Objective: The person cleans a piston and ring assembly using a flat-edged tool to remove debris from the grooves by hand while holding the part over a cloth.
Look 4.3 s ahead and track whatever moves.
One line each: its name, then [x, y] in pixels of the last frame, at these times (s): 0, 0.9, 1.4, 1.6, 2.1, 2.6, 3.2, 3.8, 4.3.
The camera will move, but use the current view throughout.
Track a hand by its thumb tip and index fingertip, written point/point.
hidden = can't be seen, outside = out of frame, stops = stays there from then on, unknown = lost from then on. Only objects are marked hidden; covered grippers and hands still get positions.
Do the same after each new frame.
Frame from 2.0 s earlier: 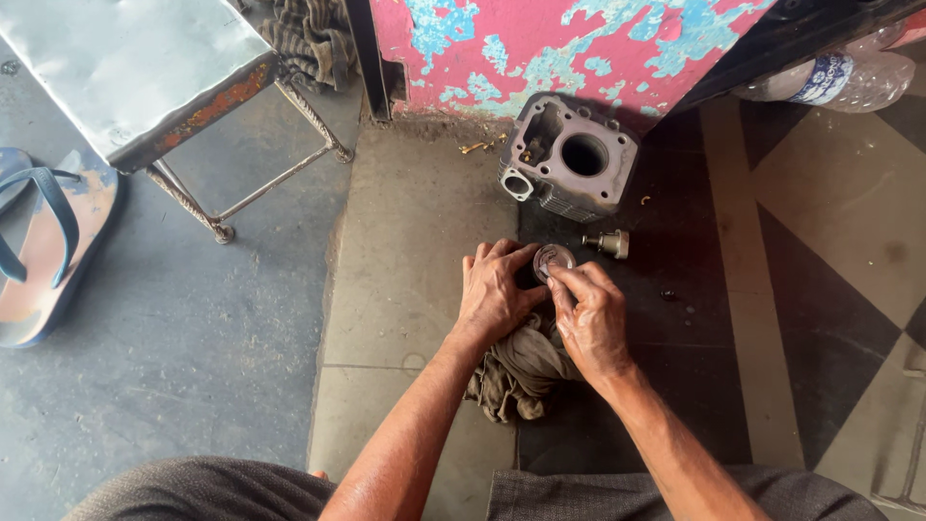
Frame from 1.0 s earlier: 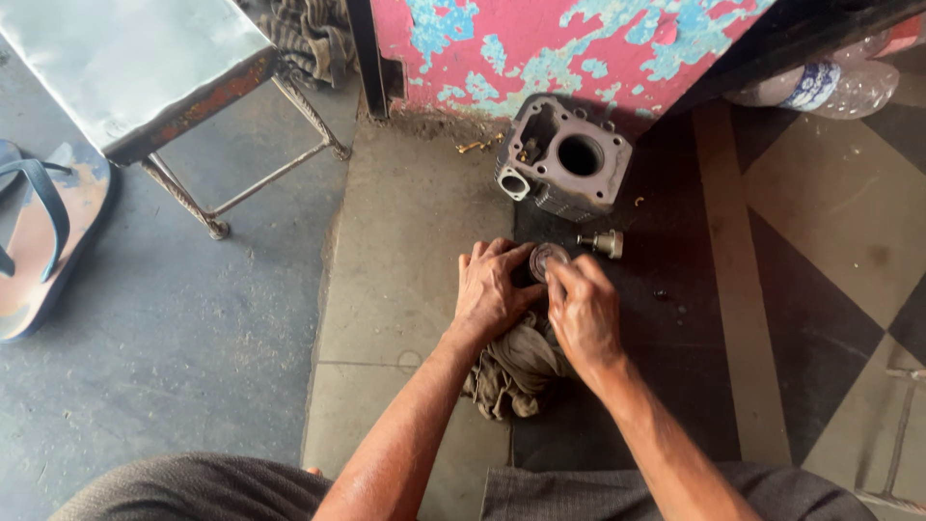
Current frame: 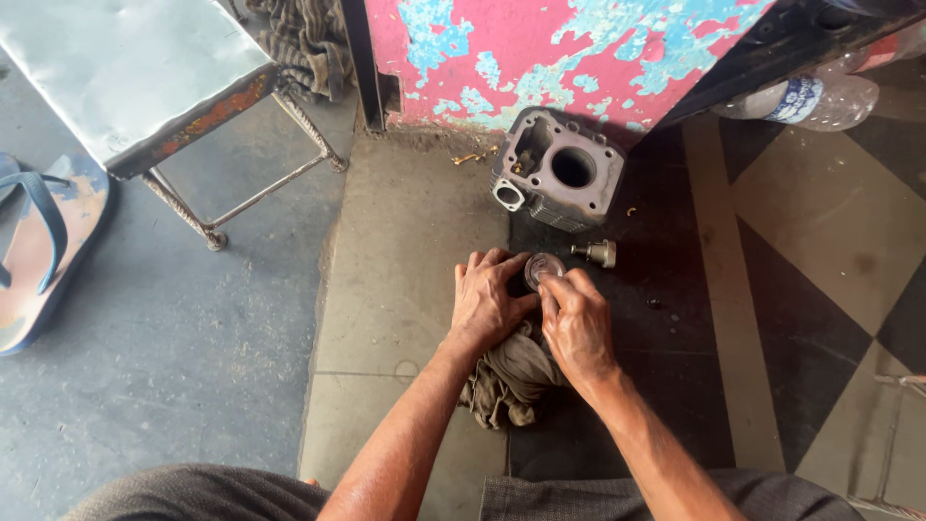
small flat metal scraper blade: [541, 275] [542, 260] [571, 259] [567, 272] [551, 263] [559, 267] [557, 267] [557, 261] [572, 259]
left hand: [539, 293]/[529, 251] [540, 292]/[531, 251] [547, 302]/[531, 250] [551, 307]/[530, 245] [556, 299]/[530, 254] [555, 299]/[532, 253] [556, 301]/[535, 251] [555, 301]/[536, 252] [563, 299]/[529, 245]
right hand: [543, 278]/[541, 265] [544, 278]/[542, 265] [567, 269]/[569, 257] [574, 282]/[573, 270] [562, 274]/[557, 259] [562, 270]/[555, 257] [566, 271]/[560, 261] [566, 269]/[561, 256] [582, 267]/[574, 259]

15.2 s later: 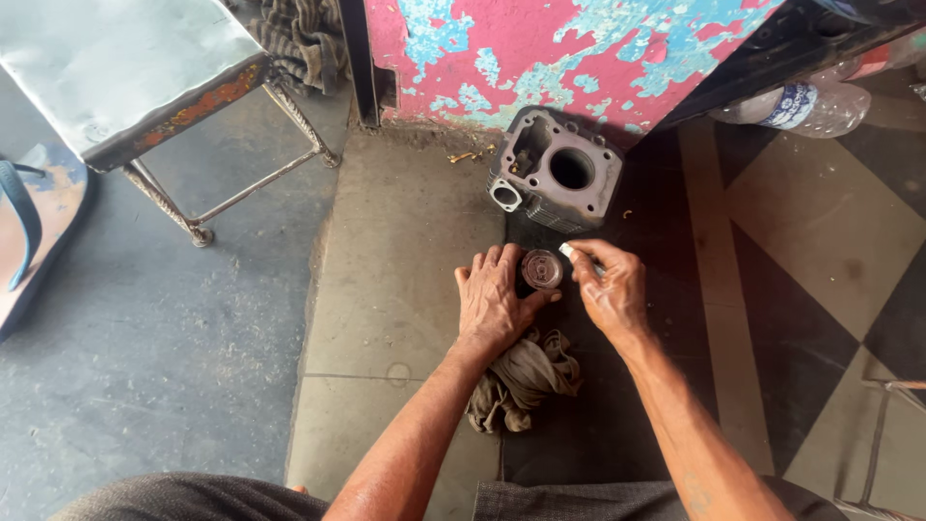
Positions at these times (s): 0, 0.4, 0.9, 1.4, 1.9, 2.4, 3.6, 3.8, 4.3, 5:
small flat metal scraper blade: [566, 249] [553, 253] [550, 252] [549, 249] [548, 251] [545, 248] [554, 250] stops

